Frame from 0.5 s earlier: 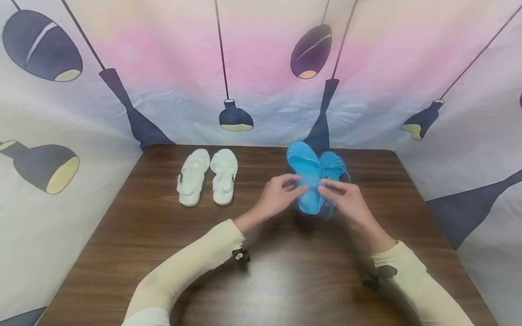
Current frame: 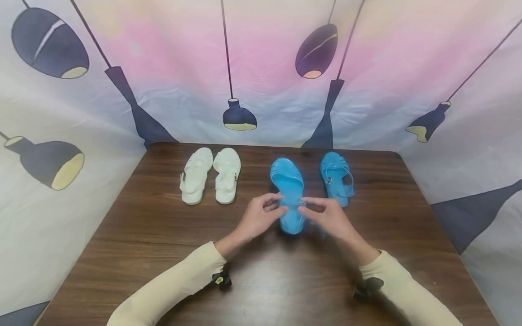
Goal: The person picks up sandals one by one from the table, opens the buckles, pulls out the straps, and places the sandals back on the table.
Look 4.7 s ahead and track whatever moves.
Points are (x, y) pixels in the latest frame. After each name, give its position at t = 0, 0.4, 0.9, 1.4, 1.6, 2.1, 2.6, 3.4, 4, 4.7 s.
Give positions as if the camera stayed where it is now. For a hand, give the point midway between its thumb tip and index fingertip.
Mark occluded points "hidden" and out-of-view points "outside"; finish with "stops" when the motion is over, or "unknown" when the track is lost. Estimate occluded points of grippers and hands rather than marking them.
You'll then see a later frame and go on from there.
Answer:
blue sandal: (290, 196) (281, 210) (277, 222) stops
left hand: (280, 202) (270, 217) (266, 228) (264, 230) (265, 224) (279, 225) (279, 234) stops
right hand: (293, 204) (283, 219) (278, 231) (278, 233) (279, 234) (284, 237) stops

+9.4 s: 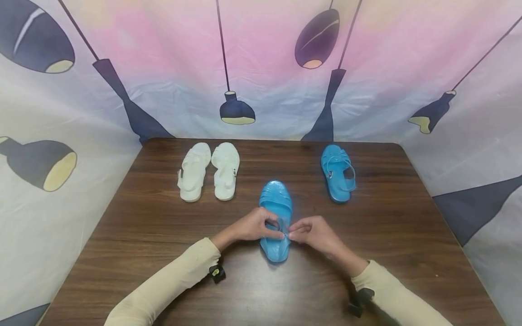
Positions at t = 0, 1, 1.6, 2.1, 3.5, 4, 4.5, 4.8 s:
left hand: (272, 237) (277, 236) (277, 236) (275, 236) (273, 226) stops
right hand: (282, 234) (283, 236) (280, 225) (281, 224) (303, 239) (276, 228) stops

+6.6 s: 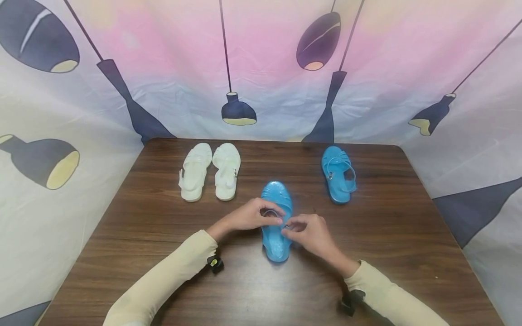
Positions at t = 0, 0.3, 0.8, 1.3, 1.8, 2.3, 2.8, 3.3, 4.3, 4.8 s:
left hand: (276, 220) (274, 224) (273, 222) (273, 228) (263, 222) (259, 215) (273, 208) (277, 203) (259, 234) (265, 237)

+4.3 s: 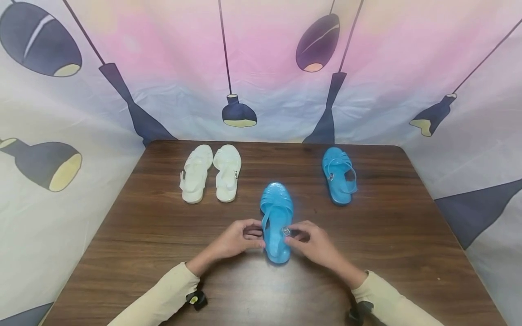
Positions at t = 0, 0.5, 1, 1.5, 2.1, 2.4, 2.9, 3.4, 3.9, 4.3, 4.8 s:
blue sandal: (277, 223) (278, 223) (280, 222) (284, 215) (296, 199) (306, 189) (326, 179) (353, 168) (368, 169) (375, 168) (373, 174)
left hand: (260, 236) (266, 239) (268, 237) (273, 232) (285, 216) (295, 205) (311, 191) (318, 187) (326, 186) stops
right hand: (279, 235) (278, 235) (283, 231) (288, 225) (301, 208) (313, 198) (335, 184) (362, 174) (378, 174) (384, 175) (380, 178)

